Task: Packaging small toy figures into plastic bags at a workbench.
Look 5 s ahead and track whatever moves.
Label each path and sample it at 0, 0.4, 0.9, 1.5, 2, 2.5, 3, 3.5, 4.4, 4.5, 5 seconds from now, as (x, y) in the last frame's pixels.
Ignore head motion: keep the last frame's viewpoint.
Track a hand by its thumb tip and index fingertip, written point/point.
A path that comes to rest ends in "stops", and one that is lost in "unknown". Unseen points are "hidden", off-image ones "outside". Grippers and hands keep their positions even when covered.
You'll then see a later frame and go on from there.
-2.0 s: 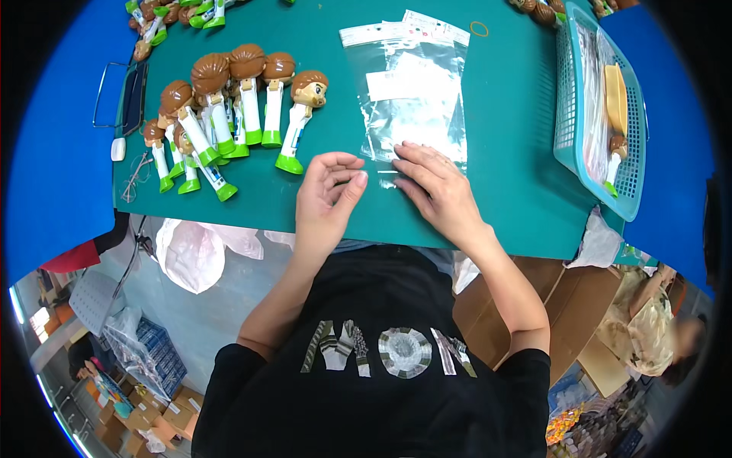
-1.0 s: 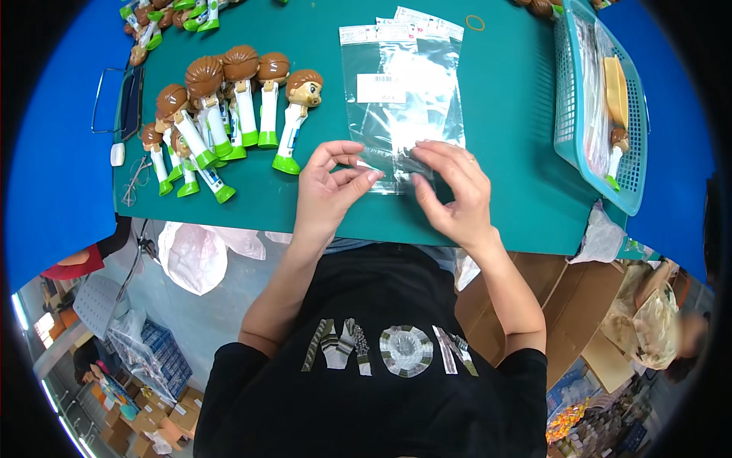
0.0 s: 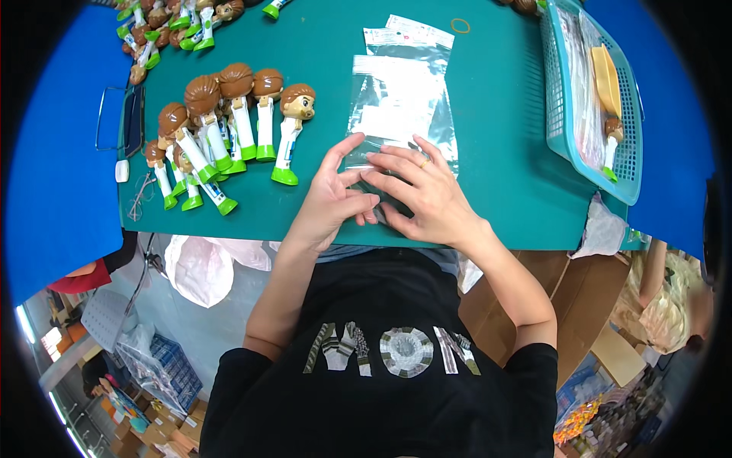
clear plastic bag with label: (389, 128) (384, 123) (396, 121) (403, 114) (411, 112) (445, 133) (411, 108) (441, 121) (401, 114) (400, 113) (393, 116)
brown-haired toy figure with green base: (291, 131) (291, 131) (291, 131) (291, 131) (291, 131) (296, 123) (419, 114) (441, 223) (414, 159) (414, 148) (400, 107)
left hand: (375, 200)/(359, 141) (371, 191)/(363, 128) (382, 192)/(368, 123) (380, 189)/(400, 175) (386, 186)/(389, 162) (400, 191)/(407, 160) (388, 178)/(394, 149) (397, 180)/(407, 139) (404, 203)/(406, 159) (406, 206)/(408, 162) (392, 213)/(396, 172)
right hand: (392, 199)/(372, 178) (396, 203)/(384, 184) (407, 181)/(404, 172) (416, 170)/(419, 168) (408, 171)/(406, 168) (282, 186)/(279, 177) (430, 189)/(440, 157) (472, 281)/(478, 254) (425, 214)/(430, 190) (424, 202)/(436, 179) (417, 165)/(421, 135)

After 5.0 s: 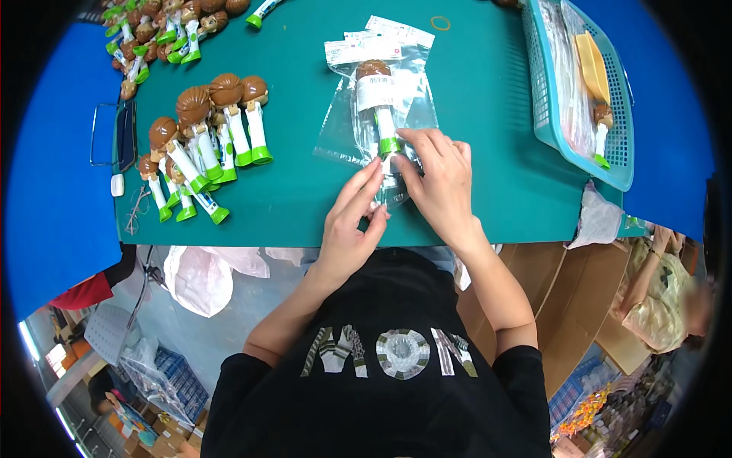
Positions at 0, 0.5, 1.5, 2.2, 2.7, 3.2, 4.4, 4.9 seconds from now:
clear plastic bag with label: (375, 117) (373, 117) (378, 110) (383, 114) (383, 114) (377, 115) (394, 156) (407, 169)
brown-haired toy figure with green base: (382, 108) (380, 111) (383, 104) (384, 107) (384, 107) (378, 109) (394, 164) (407, 177)
left hand: (381, 213)/(382, 172) (356, 205)/(356, 207) (358, 183)/(358, 189) (344, 186)/(346, 194) (342, 166)/(368, 153) (340, 181)/(351, 176) (355, 212)/(350, 214) (370, 218)/(360, 221)
right hand: (403, 164)/(405, 134) (371, 212)/(370, 199) (445, 181)/(450, 183) (475, 229)/(477, 229) (467, 179)/(463, 166) (427, 178)/(420, 173) (422, 217)/(424, 221) (431, 230)/(434, 236)

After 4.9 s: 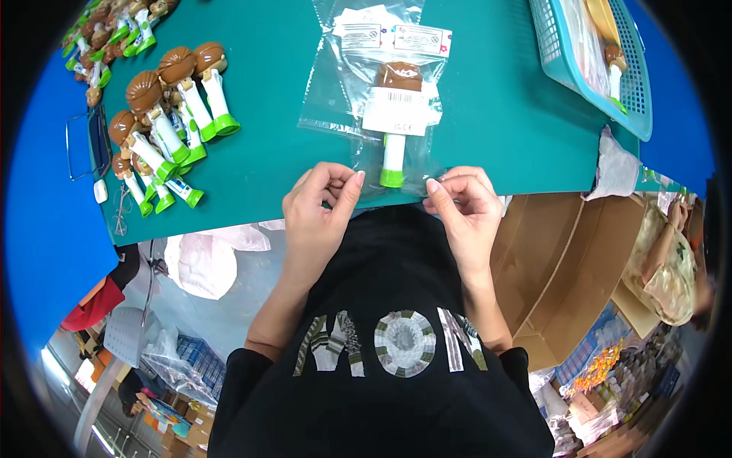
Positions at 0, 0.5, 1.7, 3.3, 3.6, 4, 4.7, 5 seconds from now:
clear plastic bag with label: (396, 114) (383, 114) (380, 110) (382, 114) (388, 109) (381, 100) hidden hidden
left hand: (359, 176)/(349, 180) (357, 177)/(348, 181) (354, 168)/(344, 170) (354, 177)/(337, 155) (365, 162)/(343, 134) (358, 162)/(342, 129) (354, 169)/(346, 132) (335, 148)/(326, 128)
right hand: (433, 184)/(437, 190) (424, 181)/(430, 185) (427, 159)/(441, 151) (441, 164)/(433, 168) (430, 158)/(427, 166) (441, 164)/(448, 171) (559, 233)/(560, 233) (564, 230)/(566, 228)

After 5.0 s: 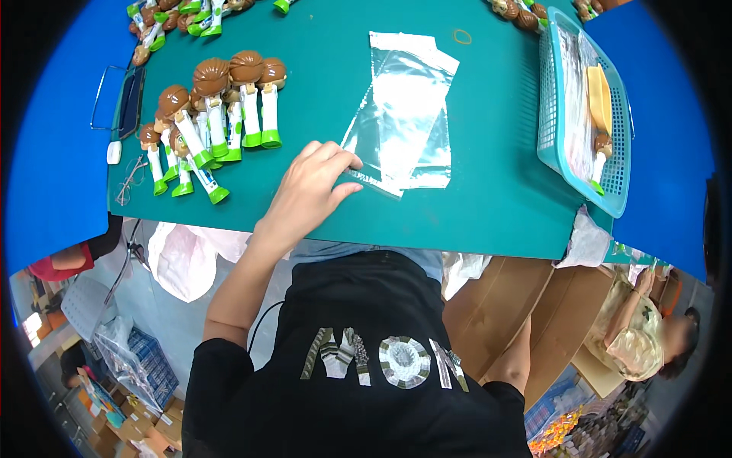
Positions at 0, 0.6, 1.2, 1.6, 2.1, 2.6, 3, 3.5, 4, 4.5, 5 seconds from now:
clear plastic bag with label: (400, 117) (397, 119) (398, 121) (392, 122) (393, 121) (392, 120) (376, 111) (355, 118) (394, 109) (407, 109) (430, 122)
brown-haired toy figure with green base: (270, 102) (270, 102) (270, 102) (270, 102) (270, 102) (270, 102) (270, 102) (270, 102) (270, 102) (280, 83) (432, 212)
left hand: (355, 189)/(353, 171) (371, 199)/(364, 193) (364, 183)/(356, 157) (372, 191)/(371, 177) (374, 191)/(366, 178) (374, 195)/(374, 173) (375, 195)/(376, 183) (370, 199)/(381, 181) (373, 188)/(379, 163) (382, 190)/(380, 161) (400, 188)/(406, 138)
right hand: (532, 294)/(534, 293) (390, 201)/(391, 176) (400, 202)/(394, 190) (398, 205)/(392, 172) (397, 213)/(388, 204) (399, 195)/(396, 182) (402, 188)/(396, 172) (407, 176)/(401, 164) (368, 154)/(370, 137) (288, 122)/(296, 98) (471, 271)/(459, 233)

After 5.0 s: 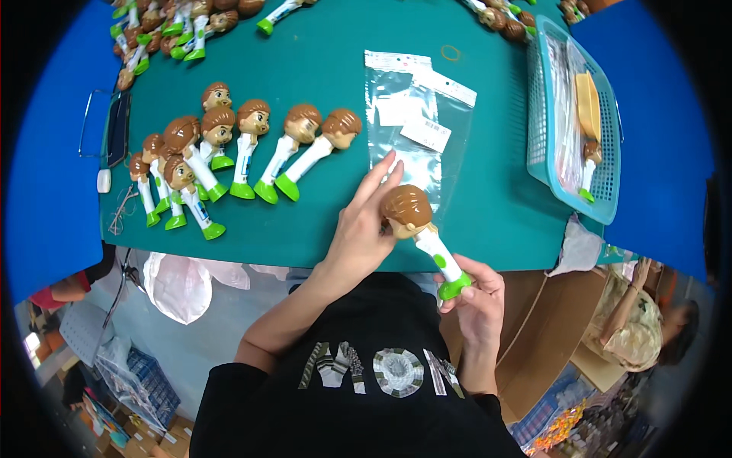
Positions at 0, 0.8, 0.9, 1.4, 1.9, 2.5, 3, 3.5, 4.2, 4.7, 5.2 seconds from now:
brown-haired toy figure with green base: (427, 238) (429, 190) (433, 168) (425, 146) (422, 145) (421, 144) (418, 134) (420, 141) (420, 141) (413, 146) (413, 144)
left hand: (395, 212)/(399, 163) (407, 245)/(411, 198) (408, 247)/(415, 203) (379, 250)/(384, 233) (386, 237)/(389, 234) (390, 220)/(387, 220) (380, 203)/(375, 208) (373, 209)/(368, 211) (368, 209)/(382, 206) (365, 215)/(374, 212) (375, 208)/(375, 201)
right hand: (466, 292)/(454, 255) (428, 233)/(452, 214) (429, 221)/(456, 199) (441, 238)/(460, 213) (397, 239)/(402, 228) (395, 238)/(402, 231) (502, 241)/(499, 239) (465, 267)/(472, 264) (447, 220)/(442, 216) (445, 225)/(447, 224) (445, 223)/(450, 222)

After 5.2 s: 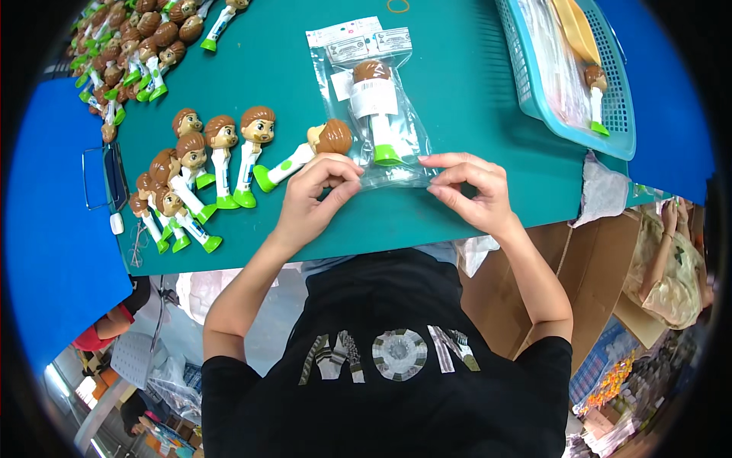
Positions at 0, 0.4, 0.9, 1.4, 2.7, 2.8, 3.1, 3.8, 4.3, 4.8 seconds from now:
clear plastic bag with label: (380, 110) (380, 106) (389, 128) (397, 144) (397, 141) (397, 141) (403, 142) (406, 139) (404, 146) (399, 140)
brown-haired toy figure with green base: (379, 112) (379, 106) (387, 126) (396, 143) (398, 148) (397, 149) (404, 148) (406, 144) (405, 153) (403, 152)
left hand: (355, 188)/(353, 182) (340, 162)/(336, 154) (348, 176)/(345, 170) (361, 222)/(360, 218) (374, 187)/(365, 192) (373, 187)/(364, 192) (360, 210)/(356, 197) (385, 223)/(378, 211) (375, 213)/(369, 215) (384, 214)/(375, 210)
right hand: (434, 189)/(439, 186) (435, 165)/(439, 158) (430, 196)/(439, 191) (436, 221)/(440, 218) (440, 202)/(441, 202) (440, 201)/(441, 202) (445, 197)/(444, 201) (453, 193)/(450, 197) (447, 201)/(448, 204) (446, 192)/(449, 197)

